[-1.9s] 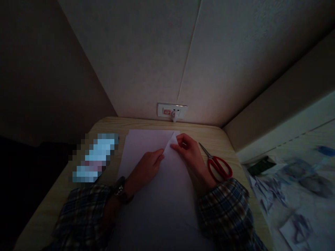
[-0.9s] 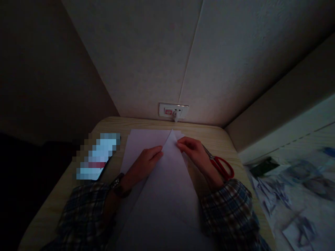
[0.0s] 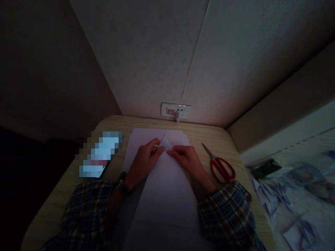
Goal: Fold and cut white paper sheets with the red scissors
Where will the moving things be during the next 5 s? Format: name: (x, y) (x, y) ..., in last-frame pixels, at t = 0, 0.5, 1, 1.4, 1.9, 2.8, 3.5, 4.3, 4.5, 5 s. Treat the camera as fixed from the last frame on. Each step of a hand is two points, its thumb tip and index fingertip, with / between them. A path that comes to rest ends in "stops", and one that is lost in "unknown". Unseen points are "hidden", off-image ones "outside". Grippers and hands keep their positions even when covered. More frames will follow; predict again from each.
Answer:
folded white paper sheet: (165, 190) (162, 187) (159, 184) (155, 179) (158, 175) (168, 165) (170, 166) (175, 169) (180, 167) (182, 160)
left hand: (166, 148)/(163, 151) (160, 143)/(155, 148) (160, 144)/(157, 144) (145, 133)/(140, 129) (162, 148)/(164, 147) (146, 136)/(146, 138) (156, 142)/(157, 143) (164, 149)/(166, 150) (160, 146)/(162, 147) (138, 132)/(140, 133)
right hand: (168, 151)/(173, 160) (166, 154)/(175, 163) (163, 156)/(171, 164) (165, 157)/(173, 165) (167, 155)/(173, 163) (200, 141)/(201, 150) (187, 141)/(185, 142) (189, 145)/(185, 147) (198, 140)/(194, 143) (210, 137)/(206, 139)

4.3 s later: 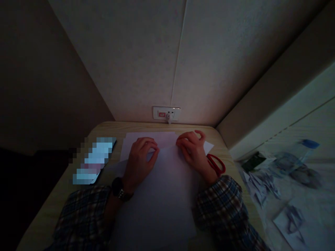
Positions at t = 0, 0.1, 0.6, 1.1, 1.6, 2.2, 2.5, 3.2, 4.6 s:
folded white paper sheet: (167, 167) (172, 165) (174, 159) (172, 153) (159, 165) (162, 186) (165, 192) (166, 195) (168, 198)
left hand: (157, 150)/(158, 151) (153, 147)/(154, 148) (131, 136)/(132, 137) (113, 128)/(117, 126) (143, 139)/(144, 136) (160, 158)/(166, 153) (160, 164)/(169, 158) (168, 161)/(168, 169) (169, 165)/(172, 172)
right hand: (179, 144)/(176, 147) (188, 139)/(184, 142) (198, 135)/(195, 137) (197, 134)/(194, 137) (185, 150)/(184, 154) (175, 149)/(176, 152) (175, 146)/(178, 155) (177, 142)/(174, 143) (178, 146)/(178, 148)

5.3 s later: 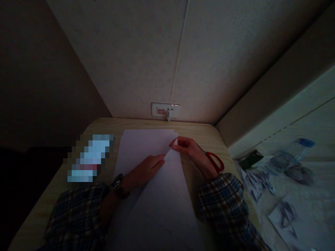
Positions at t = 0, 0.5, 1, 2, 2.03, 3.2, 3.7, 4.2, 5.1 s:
folded white paper sheet: (164, 197) (165, 197) (164, 194) (144, 167) (144, 167) (163, 164) (163, 164) (160, 163) (160, 168)
left hand: (166, 160)/(167, 168) (168, 162)/(171, 170) (166, 160)/(169, 167) (134, 135)/(137, 134) (134, 135)/(137, 135) (136, 156)/(148, 150) (132, 166)/(143, 164) (130, 175)/(136, 163) (132, 171)/(140, 168)
right hand: (172, 147)/(172, 146) (174, 145)/(180, 150) (177, 137)/(182, 150) (185, 153)/(184, 156) (185, 155)/(184, 157) (185, 157)/(184, 160) (187, 155)/(183, 150) (193, 167)/(183, 161) (188, 171)/(182, 170)

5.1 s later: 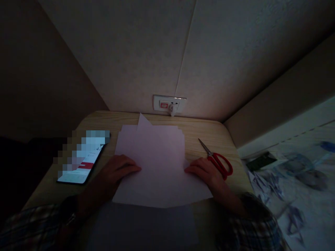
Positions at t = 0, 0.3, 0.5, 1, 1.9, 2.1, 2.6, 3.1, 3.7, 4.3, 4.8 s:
folded white paper sheet: (161, 171) (161, 164) (160, 161) (160, 153) (160, 152) (160, 152) (159, 154) stops
left hand: (130, 174)/(139, 170) (132, 182)/(138, 172) (130, 178)/(138, 172) (136, 167)/(136, 168) (134, 164)/(129, 148) (133, 165)/(130, 150) (135, 177)/(150, 170) (134, 180)/(149, 171) (131, 185)/(148, 172) (129, 185)/(147, 171) (122, 186)/(140, 171)
right hand: (193, 175)/(185, 173) (191, 181)/(186, 174) (192, 178)/(186, 173) (190, 169)/(189, 172) (191, 166)/(198, 173) (192, 167)/(199, 173) (193, 165)/(196, 164) (166, 183)/(155, 177) (159, 184)/(150, 175) (178, 184)/(167, 176) (203, 184)/(187, 177)

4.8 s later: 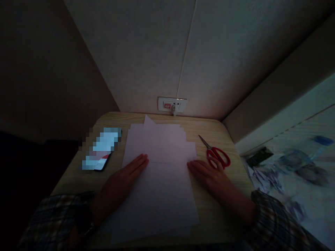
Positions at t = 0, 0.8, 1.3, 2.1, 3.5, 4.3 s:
left hand: (133, 172)/(147, 161) (131, 174)/(145, 163) (138, 170)/(149, 161) (136, 172)/(147, 164) (147, 171)/(158, 165) (135, 171)/(150, 165)
right hand: (202, 172)/(188, 166) (205, 174)/(192, 166) (188, 170)/(177, 163) (192, 172)/(182, 168) (188, 171)/(175, 165) (196, 174)/(186, 167)

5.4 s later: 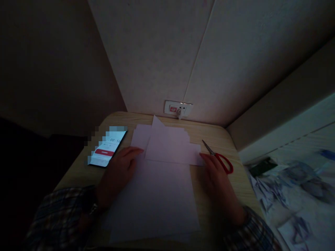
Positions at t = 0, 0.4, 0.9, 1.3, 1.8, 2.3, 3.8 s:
folded white paper sheet: (169, 148) (165, 148) (161, 159) (161, 169) (162, 168) (167, 170) (181, 153)
left hand: (133, 158)/(143, 150) (158, 151)/(157, 133) (146, 141)/(152, 139) (157, 179)/(164, 172) (158, 177)/(169, 169) (188, 167)/(198, 154) (151, 134)/(154, 136)
right hand: (206, 169)/(199, 155) (194, 154)/(197, 139) (201, 172)/(198, 175) (206, 195)/(195, 199) (197, 176)/(187, 169) (194, 164)/(194, 166) (202, 143)/(198, 141)

